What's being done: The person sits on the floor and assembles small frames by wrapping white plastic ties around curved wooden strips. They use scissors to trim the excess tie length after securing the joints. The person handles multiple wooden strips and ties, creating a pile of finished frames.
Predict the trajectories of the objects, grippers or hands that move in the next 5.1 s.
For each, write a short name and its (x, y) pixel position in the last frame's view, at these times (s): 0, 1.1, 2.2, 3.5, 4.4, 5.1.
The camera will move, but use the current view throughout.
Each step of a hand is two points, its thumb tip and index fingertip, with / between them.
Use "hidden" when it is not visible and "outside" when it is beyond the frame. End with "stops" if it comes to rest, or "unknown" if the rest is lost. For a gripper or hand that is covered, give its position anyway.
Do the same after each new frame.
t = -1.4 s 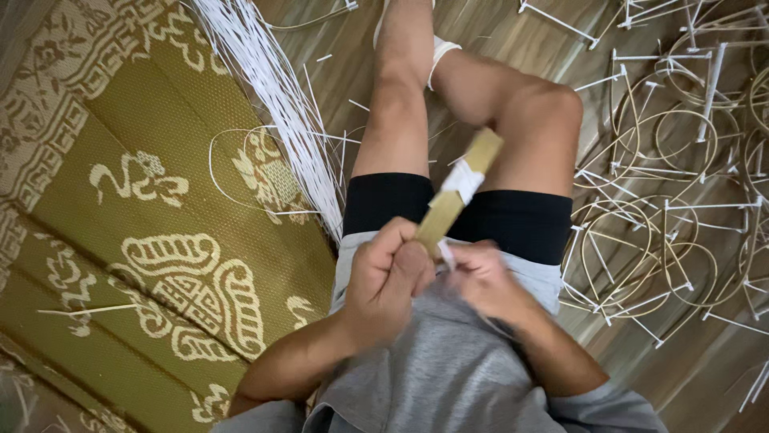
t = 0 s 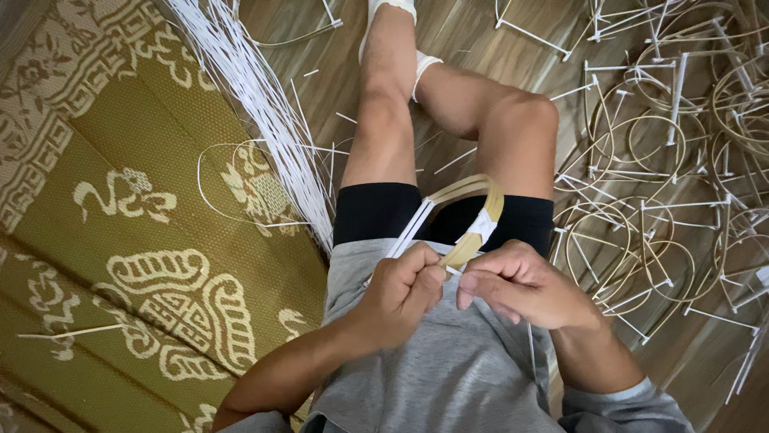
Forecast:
curved wooden strip frame with white bindings: (454, 224) (456, 224) (461, 228) (506, 259) (466, 218) (493, 213)
white plastic wrapping tie: (455, 272) (450, 280) (449, 284) (466, 265) (434, 241) (416, 326)
left hand: (440, 267)/(437, 281) (441, 275)/(434, 282) (437, 275)/(434, 293) (471, 293)/(464, 312) (439, 256)/(444, 269) (483, 257)/(484, 245)
right hand: (470, 281)/(470, 307) (465, 285)/(467, 306) (465, 296)/(463, 300) (458, 240)/(447, 244) (447, 259)/(441, 222) (482, 299)/(458, 277)

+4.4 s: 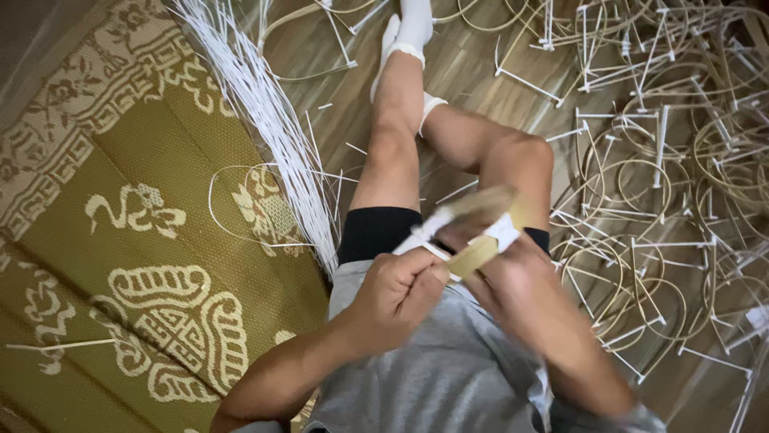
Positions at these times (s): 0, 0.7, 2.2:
curved wooden strip frame with white bindings: (469, 233) (492, 230) (412, 167)
white plastic wrapping tie: (439, 254) (423, 332) (423, 222)
left hand: (443, 268)/(447, 281) (484, 271)/(483, 260) (381, 207)/(384, 229)
right hand: (450, 271)/(446, 236) (484, 308)/(464, 285) (584, 306)/(576, 257)

